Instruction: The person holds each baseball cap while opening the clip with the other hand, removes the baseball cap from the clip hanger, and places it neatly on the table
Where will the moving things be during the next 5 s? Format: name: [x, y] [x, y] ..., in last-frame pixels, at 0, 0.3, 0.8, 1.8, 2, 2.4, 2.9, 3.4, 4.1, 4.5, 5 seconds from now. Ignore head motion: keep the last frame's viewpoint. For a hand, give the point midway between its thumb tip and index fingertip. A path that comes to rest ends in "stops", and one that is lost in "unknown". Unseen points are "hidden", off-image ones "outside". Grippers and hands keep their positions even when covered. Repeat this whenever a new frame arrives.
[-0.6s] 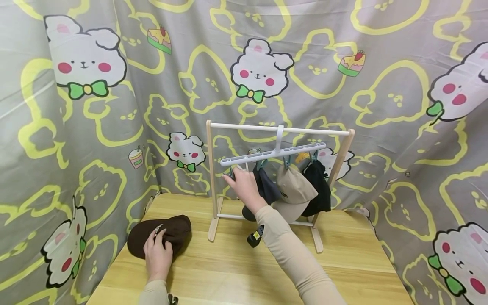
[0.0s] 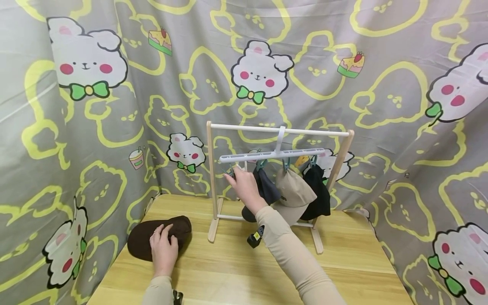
navy baseball cap: [266, 187] [266, 187] [266, 187] [266, 187] [266, 187] [266, 187] [266, 187] [266, 187] [250, 192] stops
left hand: [170, 232] [175, 228] [181, 221] [198, 208] [201, 205] [206, 201] [215, 197] [221, 196] [228, 192] [235, 190] [239, 186]
right hand: [229, 178] [228, 178] [228, 175] [243, 172] [245, 170] [252, 166] [258, 162] [256, 163] stops

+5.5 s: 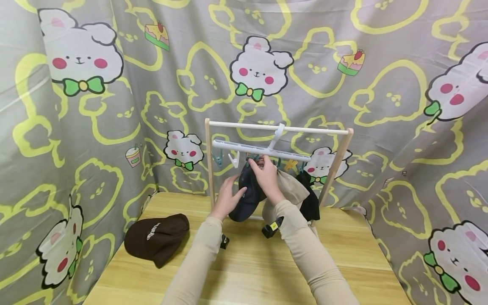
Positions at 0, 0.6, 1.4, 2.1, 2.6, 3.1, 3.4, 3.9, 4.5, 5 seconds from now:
left hand: [243, 181] [244, 181] [244, 184] [236, 182] [236, 183] [235, 184] [235, 184] [235, 186] [232, 189] [233, 189]

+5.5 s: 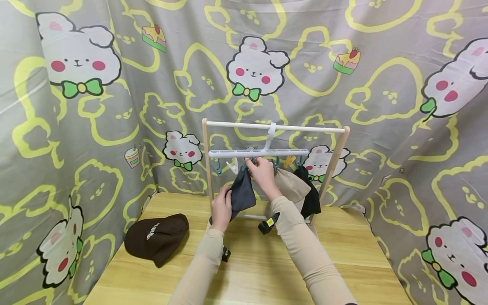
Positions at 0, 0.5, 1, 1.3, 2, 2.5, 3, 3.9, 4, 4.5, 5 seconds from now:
navy baseball cap: [241, 194] [240, 197] [239, 199] [238, 201] [236, 208] [233, 212] [229, 216] [220, 219] [218, 219] [210, 222] [203, 224]
left hand: [231, 190] [229, 193] [228, 195] [228, 197] [228, 203] [225, 206] [222, 208] [212, 209] [210, 210] [203, 212] [197, 215]

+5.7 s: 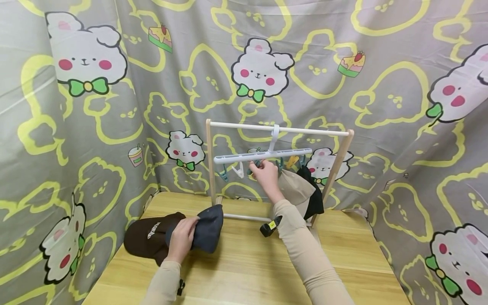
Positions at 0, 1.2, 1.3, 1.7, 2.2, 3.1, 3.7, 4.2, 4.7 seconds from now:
navy baseball cap: [202, 230] [201, 240] stops
left hand: [197, 223] [202, 236] [202, 235] [203, 237] [205, 240] [208, 244] [209, 245] [210, 244] [211, 242]

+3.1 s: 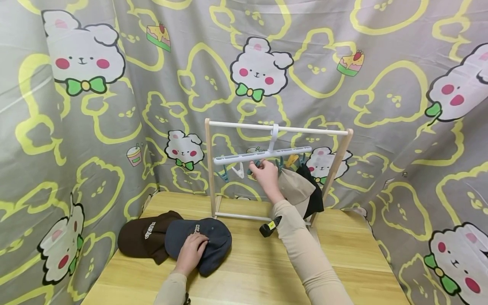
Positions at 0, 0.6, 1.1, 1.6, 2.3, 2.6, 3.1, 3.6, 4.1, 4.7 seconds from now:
left hand: [207, 243] [208, 245] [210, 244] [211, 242] [213, 238] [215, 236] [221, 229] [226, 222] stops
right hand: [255, 168] [255, 168] [255, 168] [255, 168] [253, 167] [251, 166] [251, 166] [250, 166] [255, 168] [269, 168]

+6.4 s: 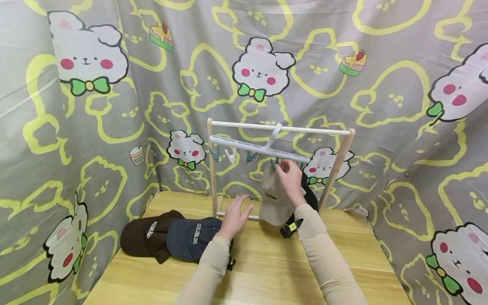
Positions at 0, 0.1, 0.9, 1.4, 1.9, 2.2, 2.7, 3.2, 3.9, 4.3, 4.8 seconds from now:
beige baseball cap: [275, 197] [275, 197] [274, 196] [271, 198] [269, 199] [268, 200] [266, 201] stops
pale blue clip hanger: [262, 149] [262, 149] [262, 149] [261, 150] [257, 151] [255, 151] [251, 152] [248, 152] stops
left hand: [252, 201] [252, 200] [256, 194] [257, 192] [259, 189] [259, 187] [259, 185] [257, 183] [256, 183] stops
right hand: [279, 163] [279, 163] [274, 166] [272, 167] [269, 167] [268, 167] [265, 168] [263, 169] [260, 169] stops

